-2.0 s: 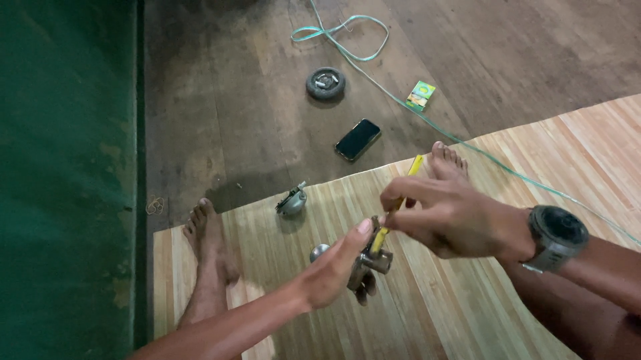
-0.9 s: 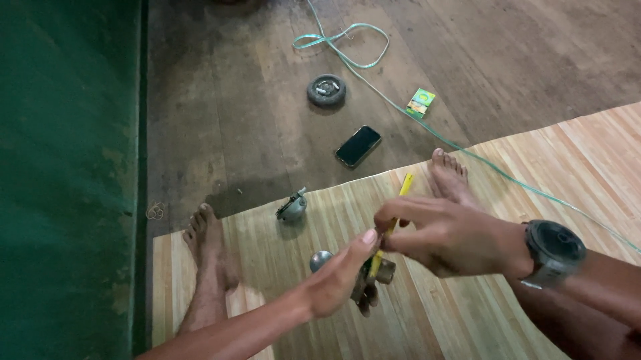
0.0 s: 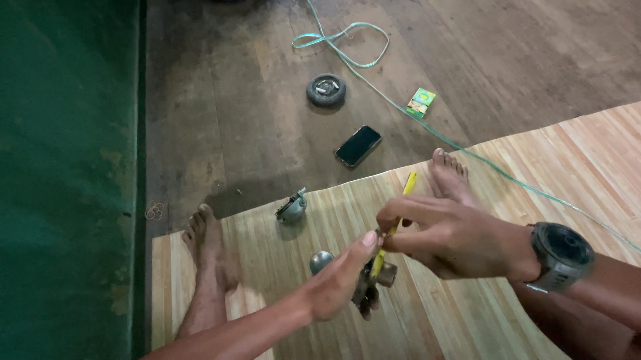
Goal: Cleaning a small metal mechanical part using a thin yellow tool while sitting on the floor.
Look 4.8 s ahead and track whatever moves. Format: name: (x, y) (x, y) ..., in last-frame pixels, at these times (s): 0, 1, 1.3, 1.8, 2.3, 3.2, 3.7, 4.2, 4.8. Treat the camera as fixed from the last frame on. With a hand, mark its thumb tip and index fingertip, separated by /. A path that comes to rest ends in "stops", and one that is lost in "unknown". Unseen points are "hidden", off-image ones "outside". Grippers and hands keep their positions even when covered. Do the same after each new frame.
left hand: (368, 230)/(386, 242) (370, 226)/(392, 243) (369, 231)/(392, 237) (369, 234)/(387, 238) (364, 231)/(388, 245) (370, 229)/(398, 267) (362, 232)/(397, 263) (359, 227)/(400, 262) (361, 229)/(401, 259)
right hand: (424, 239)/(396, 247) (408, 244)/(396, 252) (409, 236)/(398, 246) (409, 239)/(399, 249) (413, 242)/(396, 250) (414, 243)/(395, 256) (406, 245)/(397, 257) stops

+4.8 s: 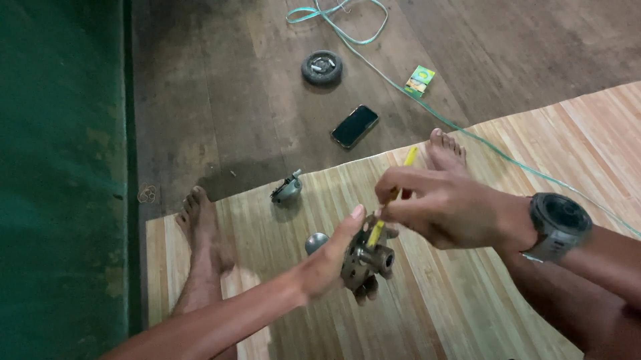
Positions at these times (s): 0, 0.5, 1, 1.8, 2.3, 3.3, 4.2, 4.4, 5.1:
round perforated metal plate with hub: (364, 258) (361, 259) (359, 254) (351, 239) (339, 219) (339, 216) (338, 221) (339, 221) (349, 230)
thin yellow brush: (392, 198) (389, 205) (396, 193) (405, 175) (398, 201) (384, 217) (402, 202) (414, 186) (390, 200)
left hand: (355, 206)/(396, 238) (356, 210)/(391, 242) (344, 210)/(393, 230) (325, 194)/(391, 215) (299, 188)/(362, 197) (305, 193)/(350, 177) (301, 186)/(364, 179) (303, 188)/(366, 182) (329, 213)/(367, 205)
right hand: (400, 219)/(397, 227) (412, 223)/(391, 234) (409, 219)/(391, 224) (400, 200)/(393, 195) (397, 219)/(398, 210) (381, 236)/(380, 222) (396, 223)/(401, 223) (403, 208)/(406, 203) (392, 218)/(399, 212)

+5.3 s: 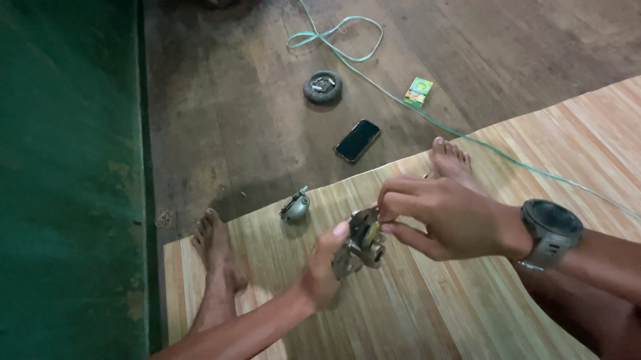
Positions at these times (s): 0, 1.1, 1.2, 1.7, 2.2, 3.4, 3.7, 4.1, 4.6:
left hand: (340, 227)/(369, 229) (292, 242)/(300, 226) (298, 244)/(302, 227) (288, 254)/(284, 224) (292, 255)/(282, 222) (303, 264)/(269, 213) (293, 257)/(273, 220) (282, 249)/(273, 220) (290, 239)/(273, 213)
right hand: (389, 229)/(395, 221) (389, 235)/(398, 227) (390, 241)/(398, 232) (392, 231)/(393, 224) (389, 237)/(391, 232) (394, 239)/(400, 232) (394, 239)/(398, 234) (389, 242)/(392, 236) (390, 234)/(394, 227)

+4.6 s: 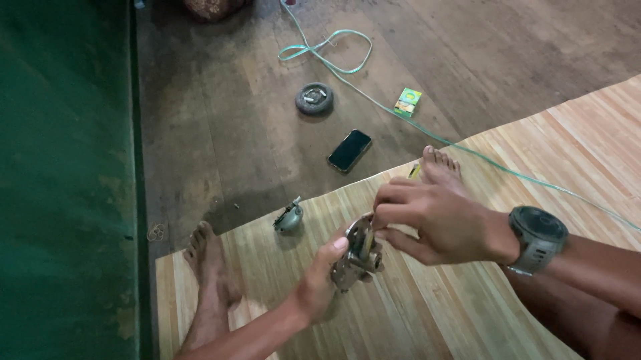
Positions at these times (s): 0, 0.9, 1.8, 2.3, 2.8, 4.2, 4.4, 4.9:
round perforated metal plate with hub: (354, 255) (356, 258) (357, 260) (352, 254) (355, 258) (357, 264) stops
left hand: (284, 247)/(267, 221) (293, 267)/(262, 220) (309, 263)/(268, 223) (295, 259)/(258, 218) (313, 261)/(247, 223) (299, 260)/(255, 230) (297, 266)/(255, 229) (302, 265)/(255, 224)
right hand: (383, 240)/(387, 233) (388, 238)/(380, 233) (389, 242)/(384, 234) (389, 245)/(385, 237) (388, 239)/(381, 232) (397, 243)/(385, 248) (399, 233)/(386, 234) (390, 236)/(390, 237)

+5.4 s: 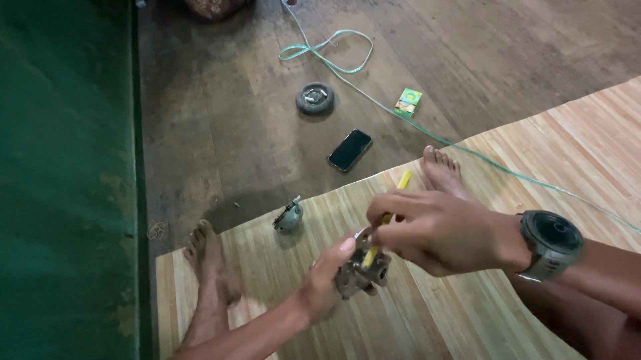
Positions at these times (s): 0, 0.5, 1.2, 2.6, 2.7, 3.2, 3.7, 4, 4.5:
left hand: (316, 246)/(255, 249) (244, 243)/(266, 230) (237, 243)/(274, 230) (242, 242)/(283, 229) (272, 245)/(274, 219) (264, 254)/(272, 250) (343, 243)/(367, 248) (342, 243)/(354, 256) (243, 240)/(264, 225)

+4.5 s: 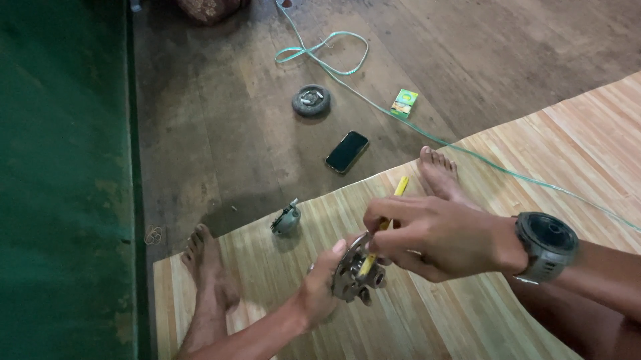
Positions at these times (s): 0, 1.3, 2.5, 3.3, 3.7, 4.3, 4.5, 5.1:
thin yellow brush: (384, 226) (382, 228) (388, 218) (385, 221) (387, 214) (383, 225) (387, 220) (391, 213)
left hand: (240, 244)/(261, 228) (238, 246)/(270, 229) (258, 252)/(285, 233) (274, 248)/(298, 246) (283, 259)/(273, 243) (323, 252)/(303, 240) (319, 255)/(319, 238) (253, 246)/(287, 254)

